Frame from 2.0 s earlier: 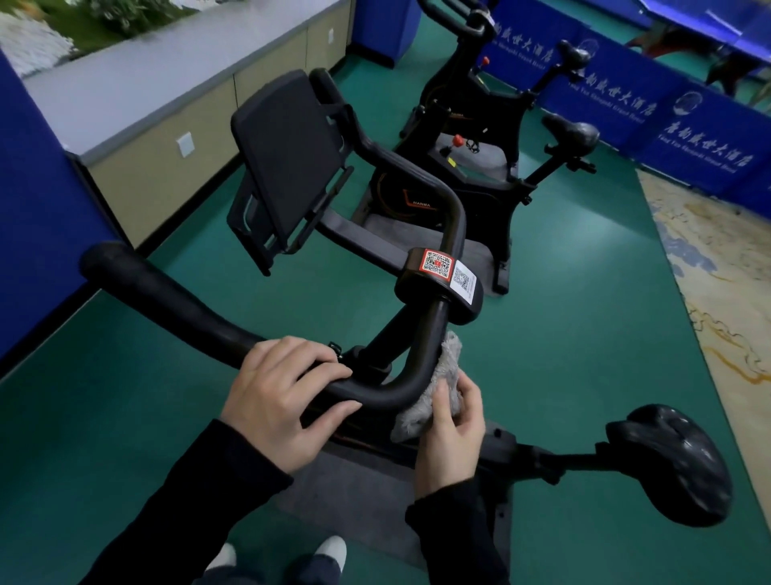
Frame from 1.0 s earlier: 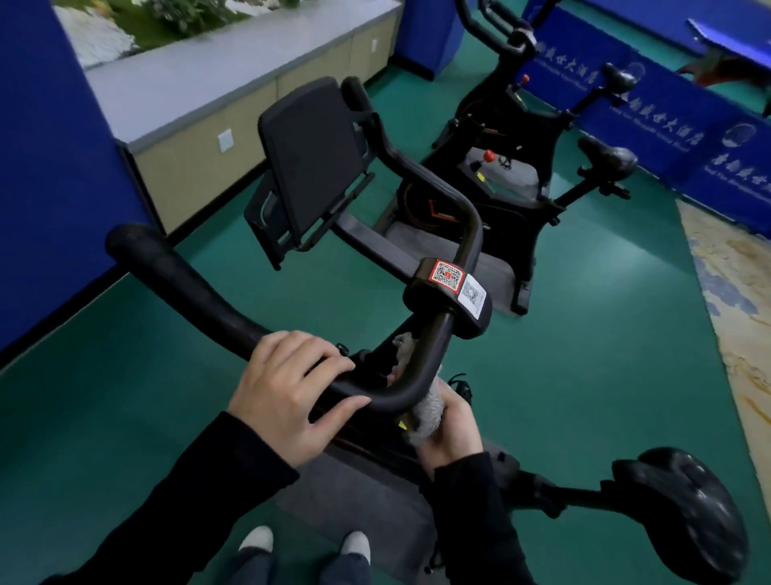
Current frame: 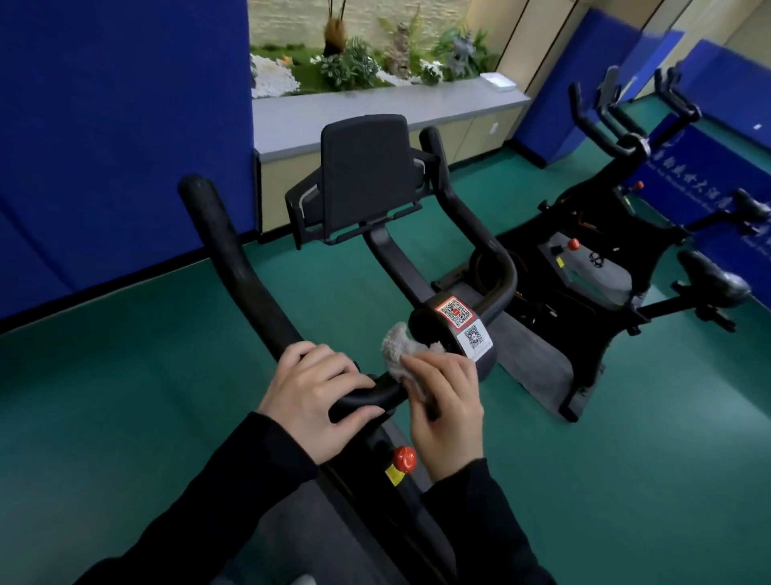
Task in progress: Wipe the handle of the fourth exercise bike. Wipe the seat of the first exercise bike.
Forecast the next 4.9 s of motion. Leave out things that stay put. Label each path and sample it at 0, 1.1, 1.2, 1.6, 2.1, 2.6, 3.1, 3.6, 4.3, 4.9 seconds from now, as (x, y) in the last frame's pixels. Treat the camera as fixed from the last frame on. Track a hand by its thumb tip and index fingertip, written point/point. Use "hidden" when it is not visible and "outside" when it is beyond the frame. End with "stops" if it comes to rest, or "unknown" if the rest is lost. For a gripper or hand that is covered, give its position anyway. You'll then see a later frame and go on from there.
grey cleaning cloth: (404, 353) (424, 340) (436, 354) (435, 387) (422, 403) (411, 444) (450, 550) outside hidden outside
left hand: (386, 401)/(371, 390) (386, 400)/(371, 389) (385, 399)/(370, 388) (384, 400)/(370, 387) (380, 401)/(368, 384) (360, 414)/(366, 389) (379, 516)/(395, 482) outside outside outside
right hand: (416, 372)/(411, 354) (434, 364)/(436, 348) (438, 376)/(446, 357) (437, 392)/(453, 379) (419, 397)/(439, 389) (411, 435)/(429, 428) (445, 543)/(467, 540) outside unknown

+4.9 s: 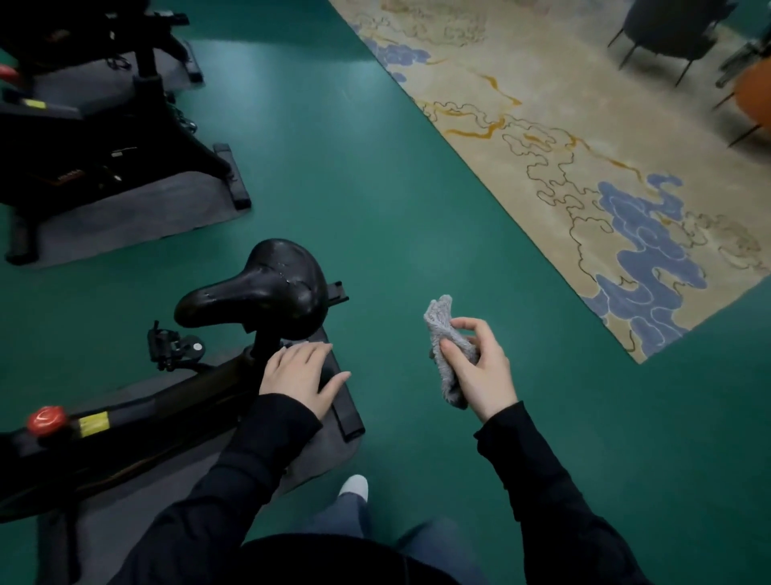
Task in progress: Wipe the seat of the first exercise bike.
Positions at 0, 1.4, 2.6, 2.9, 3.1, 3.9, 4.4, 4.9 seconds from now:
grey cleaning cloth: (446, 343) (394, 183) (216, 259) (195, 302) (202, 306) (211, 322) (243, 323) (233, 322)
left hand: (347, 365)/(330, 335) (345, 279)/(303, 286) (277, 295)/(253, 324) (272, 305)/(252, 335) (276, 309)/(257, 338) (283, 306)/(263, 329) (278, 306)/(264, 317) (279, 306)/(265, 314)
right hand: (441, 341)/(448, 328) (392, 188)/(386, 176) (228, 255)/(212, 260) (207, 289)/(191, 301) (216, 290)/(203, 298) (215, 313)/(211, 319) (243, 313)/(247, 314) (226, 311)/(231, 320)

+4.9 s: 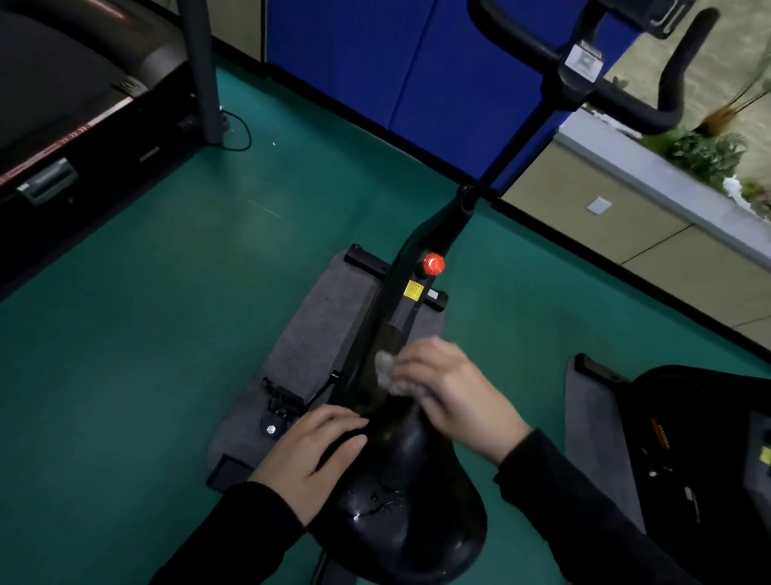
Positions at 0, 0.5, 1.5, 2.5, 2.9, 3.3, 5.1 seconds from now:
grey cleaning cloth: (390, 374) (459, 430) (478, 495) (475, 517) (404, 503) (380, 504) hidden
left hand: (362, 439)/(374, 422) (374, 488)/(371, 422) outside/(343, 433) outside/(335, 423) outside/(332, 422) (344, 580)/(333, 422) unknown
right hand: (408, 376)/(395, 376) (453, 419)/(451, 413) (481, 487)/(470, 475) (472, 534)/(476, 504) (404, 551)/(400, 514) (382, 550)/(376, 513) unknown

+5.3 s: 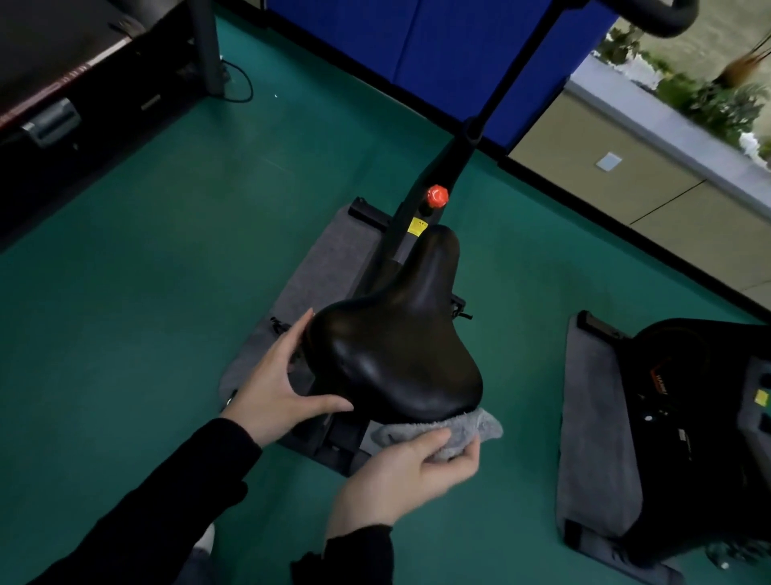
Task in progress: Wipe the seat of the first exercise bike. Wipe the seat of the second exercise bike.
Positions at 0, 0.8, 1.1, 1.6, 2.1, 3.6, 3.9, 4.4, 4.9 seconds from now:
grey cleaning cloth: hidden (359, 343) (344, 429) (329, 414) (331, 300) outside outside outside outside

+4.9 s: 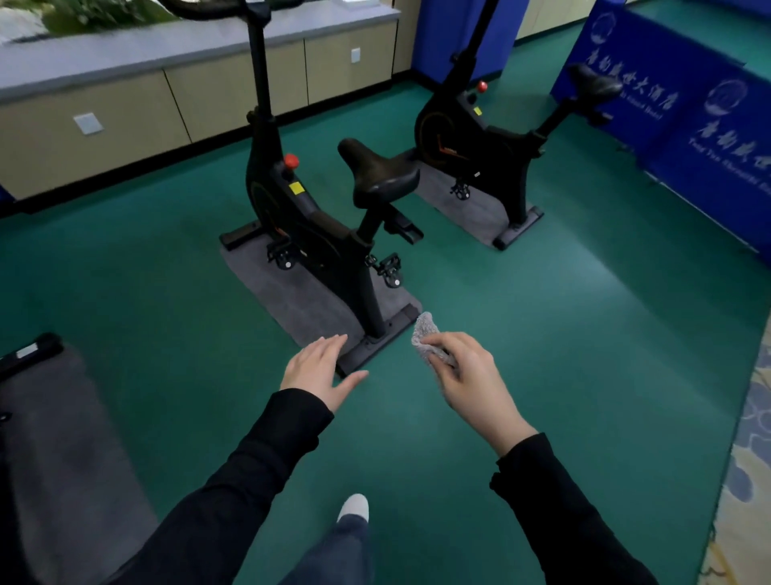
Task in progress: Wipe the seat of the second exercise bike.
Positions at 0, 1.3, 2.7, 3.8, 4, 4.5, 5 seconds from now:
grey cleaning cloth: (428, 338) (479, 171) (339, 157) (370, 160) (379, 152) (380, 156) (403, 161)
left hand: (366, 364)/(343, 326) (439, 213)/(405, 201) (398, 190)/(356, 178) (356, 179)/(358, 166) (355, 179)/(358, 170) (358, 176)/(359, 170) (396, 185)/(358, 183)
right hand: (431, 355)/(422, 345) (486, 179)/(477, 177) (355, 153)/(349, 156) (382, 161)/(371, 161) (392, 159)/(380, 155) (371, 155)/(366, 157) (403, 163)/(396, 162)

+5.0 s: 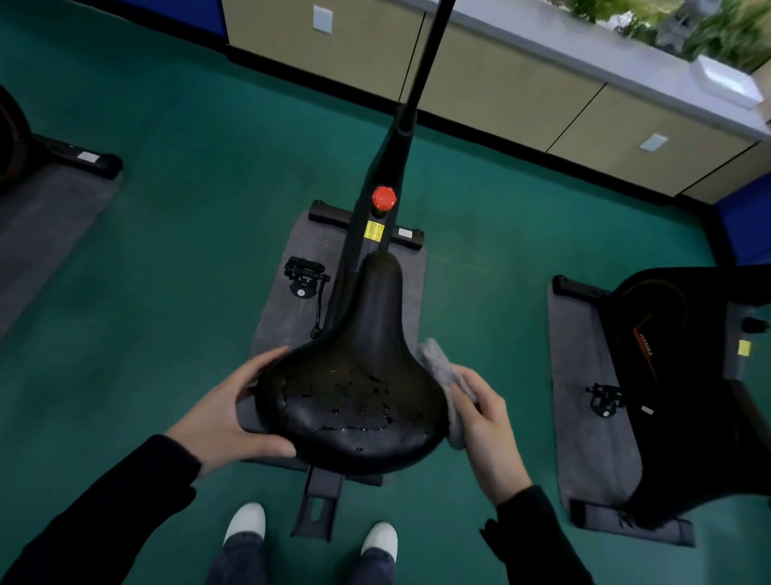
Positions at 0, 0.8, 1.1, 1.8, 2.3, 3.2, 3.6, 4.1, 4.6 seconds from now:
grey cleaning cloth: (446, 384) (460, 409) (452, 432) (371, 393) (409, 378) (299, 367) (241, 425) (227, 419) (250, 363)
left hand: (296, 465)/(296, 352) (297, 472)/(294, 348) (294, 464)/(294, 346) (296, 462)/(288, 349) (295, 463)/(284, 347) (286, 465)/(271, 381) (355, 475)/(323, 431) (351, 462)/(322, 430) (354, 470)/(321, 432)
right hand: (443, 385)/(429, 372) (458, 408)/(460, 386) (454, 432)/(464, 409) (363, 436)/(357, 402) (408, 419)/(400, 382) (319, 401)/(295, 382) (280, 432)/(257, 440) (251, 419)/(240, 421) (259, 358)/(262, 367)

